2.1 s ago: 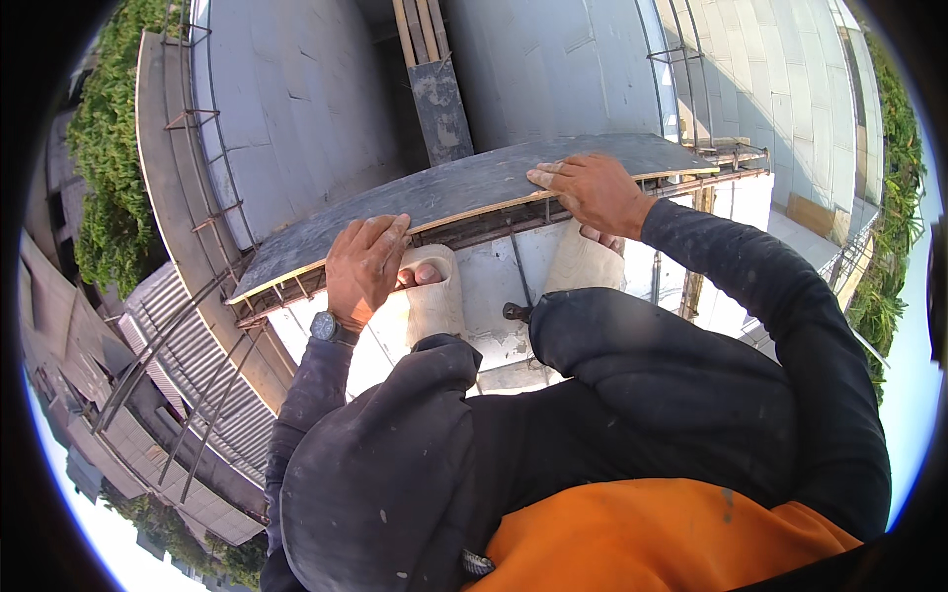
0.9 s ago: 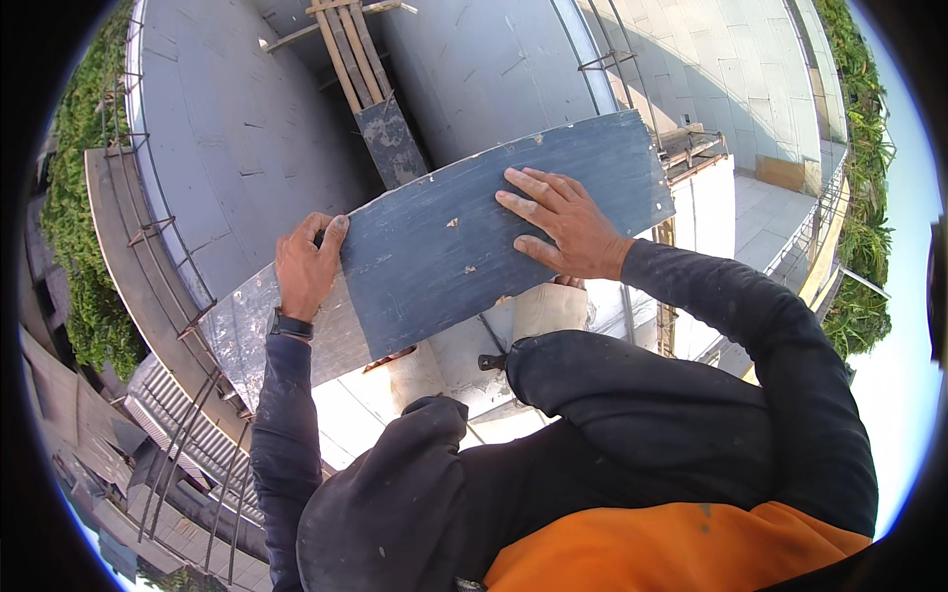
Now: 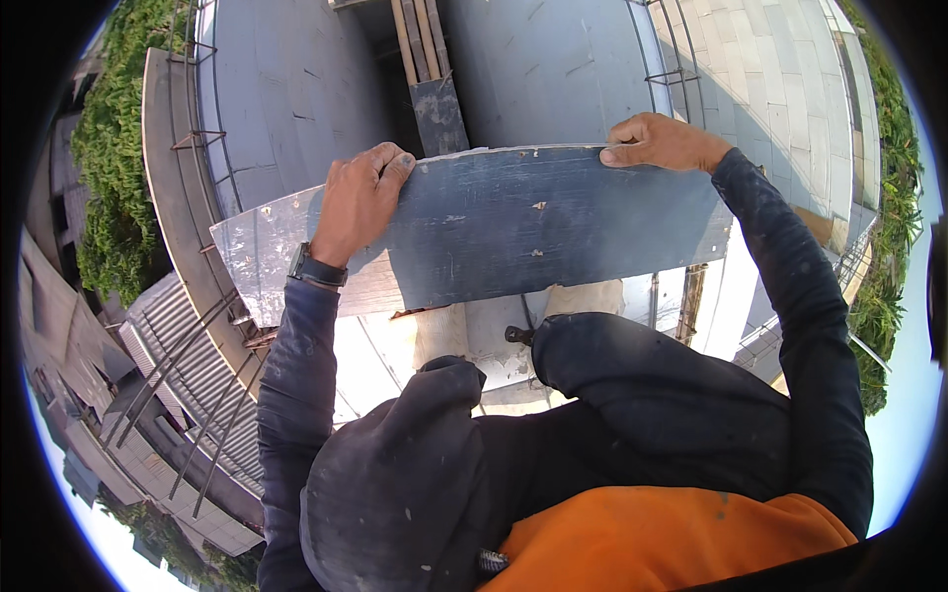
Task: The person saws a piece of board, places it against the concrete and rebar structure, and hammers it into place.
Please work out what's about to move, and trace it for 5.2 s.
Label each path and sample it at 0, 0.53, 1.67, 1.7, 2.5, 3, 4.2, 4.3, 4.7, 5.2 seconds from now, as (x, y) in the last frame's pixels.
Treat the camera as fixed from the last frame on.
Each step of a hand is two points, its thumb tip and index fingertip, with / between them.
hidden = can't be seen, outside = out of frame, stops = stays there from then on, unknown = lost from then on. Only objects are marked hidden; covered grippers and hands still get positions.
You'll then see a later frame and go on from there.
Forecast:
dark plywood board: (481, 225) (443, 202) (490, 70) (479, 67) (426, 189) (390, 214) (517, 208) (513, 204) (526, 203) (503, 206)
left hand: (405, 157)/(401, 168) (446, 129)/(446, 132) (389, 56)/(431, 57) (365, 48)/(413, 45) (503, 152)/(467, 106) (397, 211)/(399, 198) (363, 272)/(371, 234) (361, 275)/(370, 237) (360, 274)/(369, 236) (353, 277)/(367, 239)
right hand: (598, 161)/(617, 163) (563, 145)/(578, 149) outside outside (645, 138)/(599, 111) (548, 179)/(532, 165) (511, 241)/(495, 214) (521, 246)/(505, 199) (598, 229)/(594, 168) (632, 204)/(623, 179)

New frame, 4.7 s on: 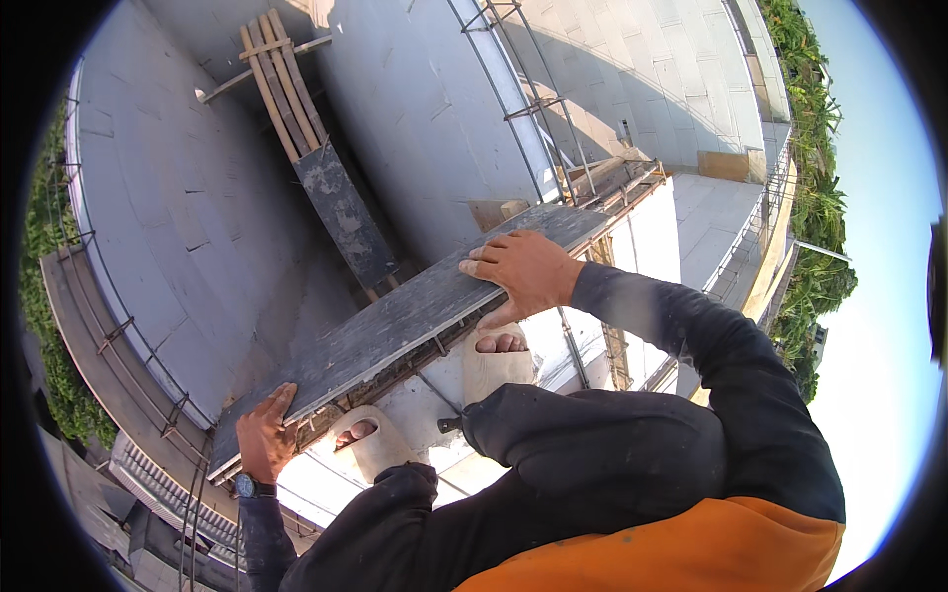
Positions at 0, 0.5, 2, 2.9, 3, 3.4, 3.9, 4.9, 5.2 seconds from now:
dark plywood board: (412, 315) (393, 322) (377, 333) (396, 315) (394, 312) (403, 306) (383, 337) (332, 346) (316, 374)
left hand: (296, 421)/(289, 386) (292, 423)/(288, 388) (290, 428)/(288, 394) (284, 427)/(284, 391) (287, 423)/(283, 389) (289, 416)/(285, 386) (308, 417)/(293, 385) (324, 398)/(305, 379) (328, 401)/(305, 382)
right hand: (487, 320)/(468, 253) (519, 267)/(504, 243) (530, 272)/(516, 226) (561, 239)/(540, 219) (554, 239)/(538, 218) (483, 145)/(491, 141) (435, 244)/(459, 222) (402, 266)/(417, 250) (366, 365)/(333, 322)

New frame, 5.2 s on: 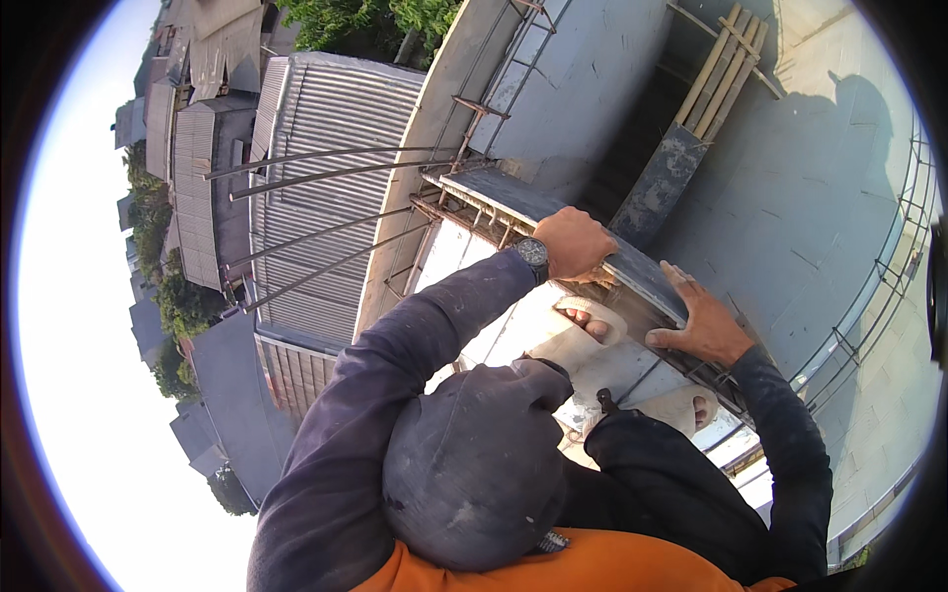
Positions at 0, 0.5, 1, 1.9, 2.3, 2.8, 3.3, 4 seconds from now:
dark plywood board: (622, 263) (617, 257) (599, 256) (687, 318) (687, 310) (691, 314) (698, 234) (681, 230)
clear plastic bag of nails: hidden hidden hidden hidden hidden hidden (640, 539) (596, 520)
green carpenter pencil: hidden hidden hidden hidden hidden hidden (628, 542) (594, 512)
left hand: (601, 284)/(601, 251) (605, 256)/(571, 227) (584, 279)/(571, 231) (550, 262)/(563, 218) (635, 258)/(612, 233) (673, 269)/(660, 262) (658, 221)/(642, 227) (652, 212)/(637, 220)
right hand: (664, 315)/(673, 264) (665, 331)/(661, 284) (654, 325)/(661, 281) (745, 331)/(747, 341) (737, 336)/(743, 343) (801, 368)/(808, 356) outside/(605, 588) (586, 511)/(580, 507)

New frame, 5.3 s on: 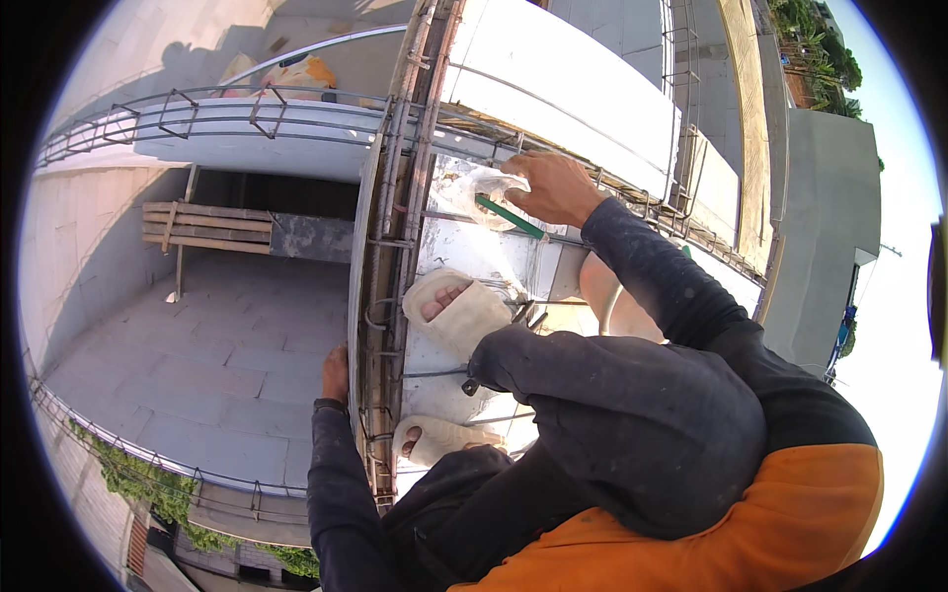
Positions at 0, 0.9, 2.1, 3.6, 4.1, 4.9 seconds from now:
dark plywood board: (358, 296) (358, 287) (363, 276) (337, 315) (355, 294) (361, 294)
clear plastic bag of nails: (483, 194) (493, 197) (490, 185) (485, 186) (488, 189) (513, 205)
green carpenter pencil: (510, 216) (517, 186) (539, 107) stops
right hand: (511, 188)/(507, 168) (542, 187)/(547, 185) (507, 195)/(508, 193) (509, 203)/(509, 199) (510, 203)/(513, 197) (526, 214)/(523, 206)

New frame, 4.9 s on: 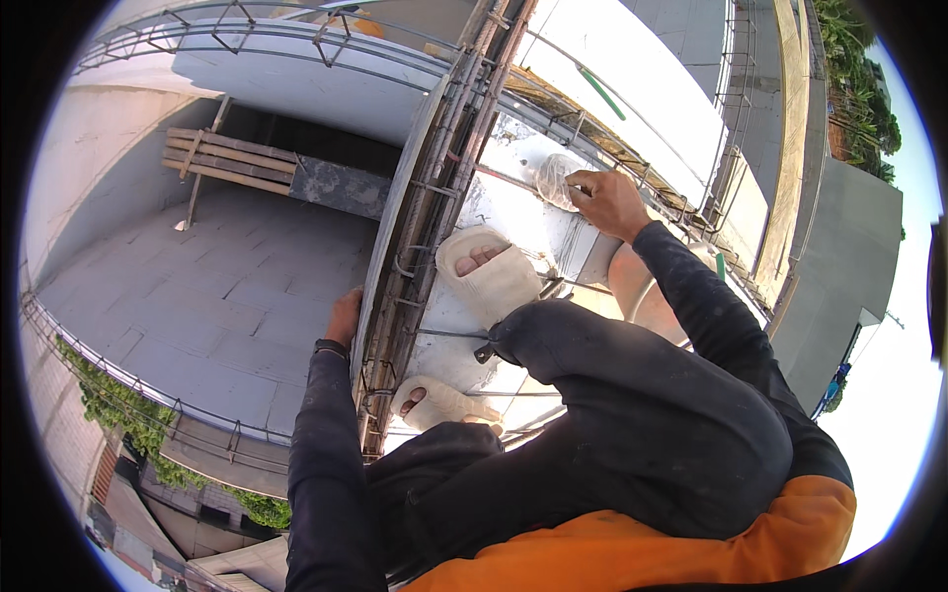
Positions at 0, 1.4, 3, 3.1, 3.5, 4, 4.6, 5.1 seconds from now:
dark plywood board: (382, 244) (387, 230) (341, 223) (343, 222) (334, 218) (339, 238) (336, 214) (323, 205)
clear plastic bag of nails: (557, 181) (552, 183) (706, 256) (713, 270) (753, 301) (663, 275) stops
few loose nails: (573, 188) (594, 48) stops
left hand: (361, 297)/(367, 291) (357, 301)/(360, 303) (340, 287)/(356, 293) (342, 286)/(358, 293) (336, 285)/(352, 293) (314, 287)/(340, 290) (347, 337)/(342, 317) (332, 324)/(322, 304)
right hand: (573, 191)/(569, 183) (614, 57)/(612, 59) (723, 267)/(725, 248) (729, 282)/(731, 264) (751, 316)/(741, 300) (688, 342)/(681, 339) (567, 348)/(578, 343) (580, 362)/(593, 351)

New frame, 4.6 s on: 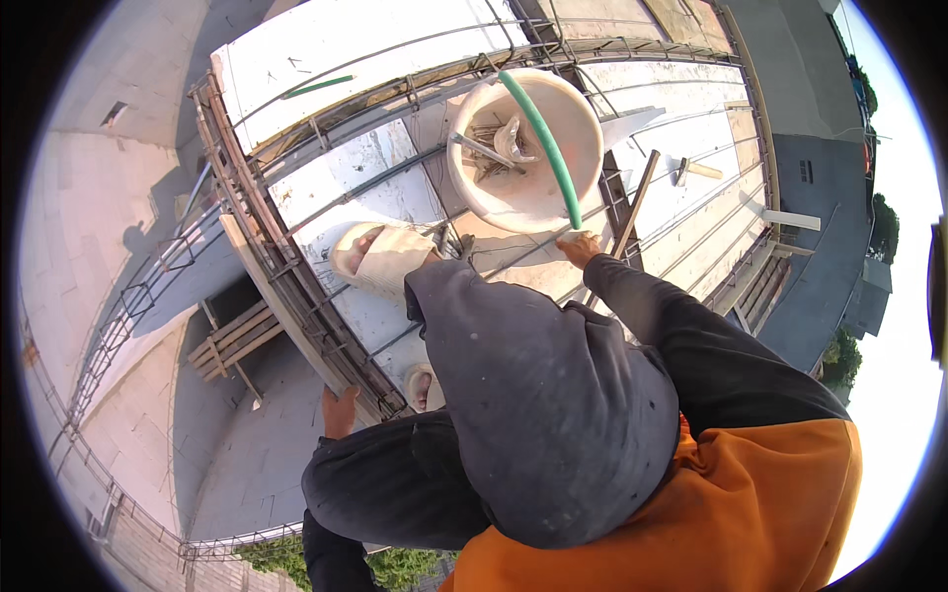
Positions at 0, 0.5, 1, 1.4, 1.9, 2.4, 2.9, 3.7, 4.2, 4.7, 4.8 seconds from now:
dark plywood board: (284, 318) (275, 319) (302, 334) (300, 334) (298, 346) (331, 337) (332, 341) (353, 368) (325, 343) (323, 331) (321, 328)
wooden-handled hammer: (698, 170) (698, 170) (698, 170) (708, 167) (694, 168) (733, 169) (707, 87) (313, 276) (310, 275) (325, 253) (320, 259)
left hand: (354, 387)/(347, 375) (343, 385)/(332, 377) (361, 385)/(355, 382) (361, 388)/(348, 386) (358, 398)/(348, 395) (365, 378)/(344, 364) (368, 374)/(341, 357) (362, 368)/(342, 350) (358, 387)/(341, 356) stops
right hand: (557, 255)/(570, 241) (571, 260)/(582, 240) (697, 170)/(701, 172) (691, 170)/(687, 179) (680, 180)/(690, 191) (749, 148)/(761, 146) (806, 5)/outside (322, 210)/(317, 192) (345, 220)/(340, 188) (317, 218)/(333, 181) (316, 220)/(333, 185)

